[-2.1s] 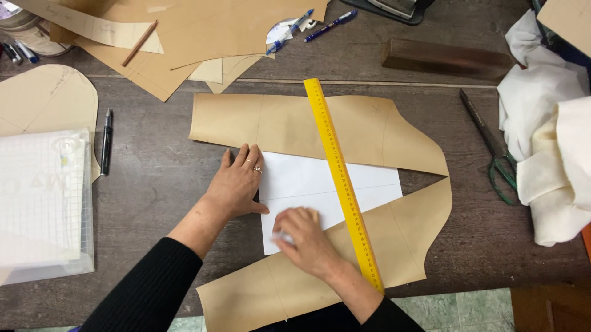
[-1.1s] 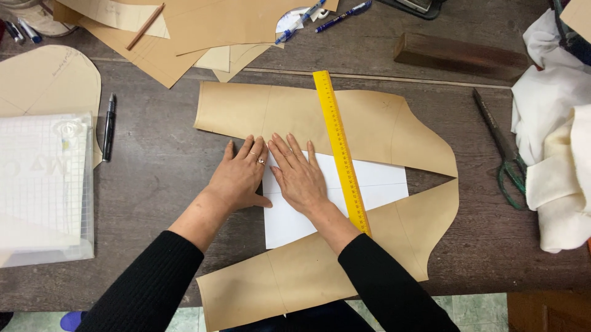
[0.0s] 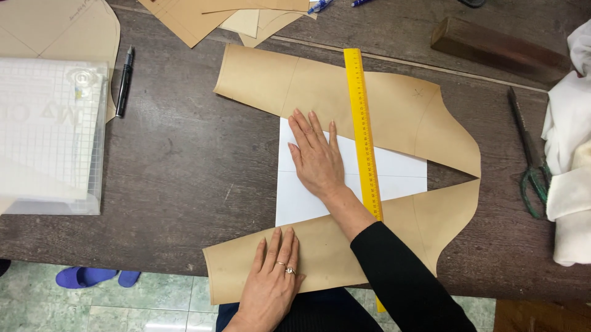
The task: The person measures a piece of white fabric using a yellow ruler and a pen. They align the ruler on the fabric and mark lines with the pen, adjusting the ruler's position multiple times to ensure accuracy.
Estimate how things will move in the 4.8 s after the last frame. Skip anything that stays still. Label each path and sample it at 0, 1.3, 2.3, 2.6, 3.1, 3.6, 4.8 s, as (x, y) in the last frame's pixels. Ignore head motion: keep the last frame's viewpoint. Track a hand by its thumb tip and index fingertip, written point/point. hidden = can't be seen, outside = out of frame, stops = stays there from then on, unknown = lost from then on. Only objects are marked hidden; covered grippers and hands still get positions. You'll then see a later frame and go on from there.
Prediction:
left hand: (304, 274)/(296, 236) (302, 268)/(296, 237) (286, 172)/(287, 143) (284, 169)/(287, 141) (284, 151)/(277, 118) stops

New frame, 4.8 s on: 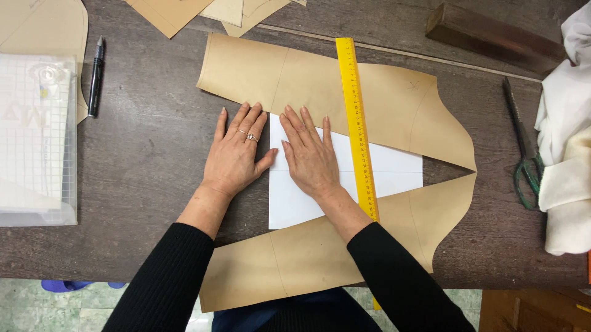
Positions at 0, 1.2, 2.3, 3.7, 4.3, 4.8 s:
left hand: (277, 150)/(265, 113) (280, 149)/(283, 116) (279, 151)/(282, 117) (295, 149)/(283, 117) (298, 146)/(281, 116) (299, 146)/(282, 115)
right hand: (283, 141)/(280, 114) (286, 140)/(285, 115) (278, 228)/(287, 226) (280, 228)/(289, 226) (286, 230)/(296, 217) (288, 225)/(296, 216)

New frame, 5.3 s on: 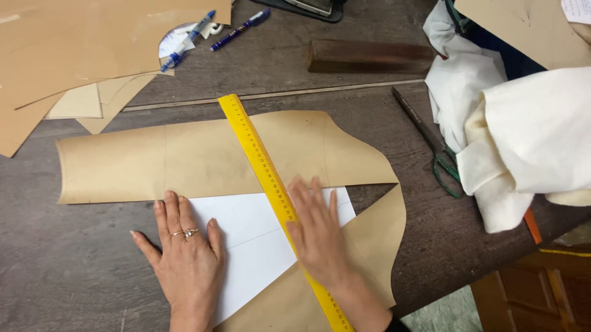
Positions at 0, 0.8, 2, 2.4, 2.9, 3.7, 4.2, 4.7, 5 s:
right hand: (288, 224)/(289, 189) (331, 200)/(334, 168) (340, 197)/(348, 165) (352, 198)/(362, 164) (351, 198)/(362, 164) (351, 198)/(363, 164) (351, 198)/(362, 164) (354, 197)/(366, 163) (357, 190)/(366, 160)

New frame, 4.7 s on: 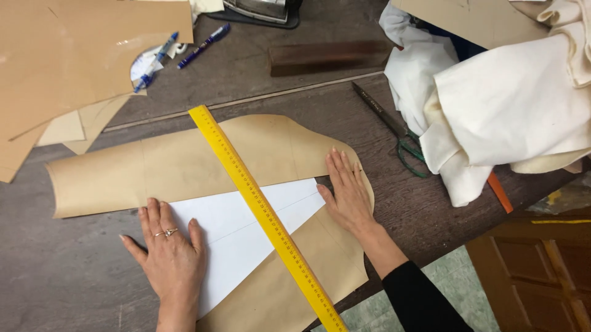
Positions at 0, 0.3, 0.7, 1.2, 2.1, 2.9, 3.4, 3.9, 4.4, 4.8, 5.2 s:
left hand: (191, 223)/(160, 204) (190, 223)/(160, 203) (190, 222)/(160, 202) (193, 223)/(164, 203) (173, 224)/(162, 200) (186, 226)/(162, 202) (189, 228)/(164, 202) stops
right hand: (319, 186)/(328, 155) (322, 180)/(330, 152) (322, 180)/(329, 152) (318, 182)/(329, 153) (200, 316)/(192, 281) (204, 315)/(194, 277) (302, 213)/(310, 182) (305, 205)/(310, 176) stops

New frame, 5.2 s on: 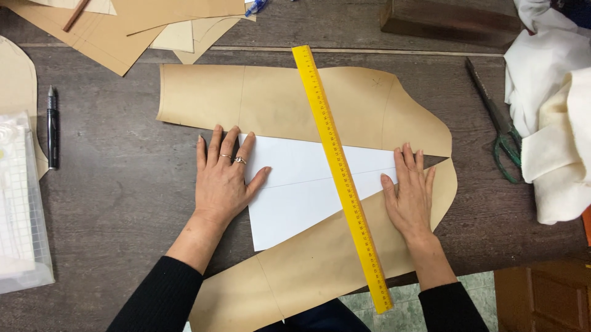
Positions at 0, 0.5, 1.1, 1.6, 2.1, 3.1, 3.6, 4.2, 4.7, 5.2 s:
right hand: (383, 176)/(396, 150) (320, 222)/(318, 205) (260, 248)/(269, 245) (303, 224)/(305, 213) (398, 171)/(411, 145) (397, 172)/(411, 147) (397, 172)/(411, 148) (396, 172)/(411, 148) (396, 173)/(414, 147) (391, 175)/(406, 149)

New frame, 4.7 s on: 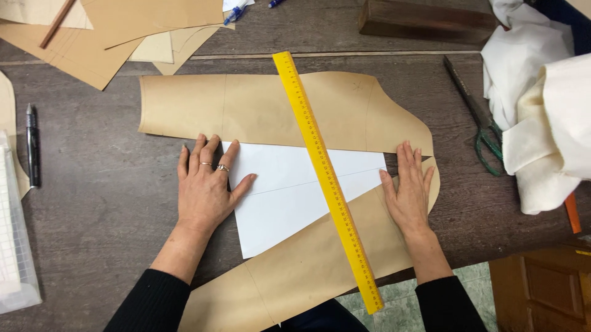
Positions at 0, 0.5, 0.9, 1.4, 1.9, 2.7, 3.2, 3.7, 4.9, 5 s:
right hand: (381, 172)/(398, 146) (376, 175)/(389, 148) (400, 177)/(399, 156) (276, 251)/(278, 243) (250, 256)/(257, 253) (368, 168)/(379, 139) (365, 169)/(375, 143) stops

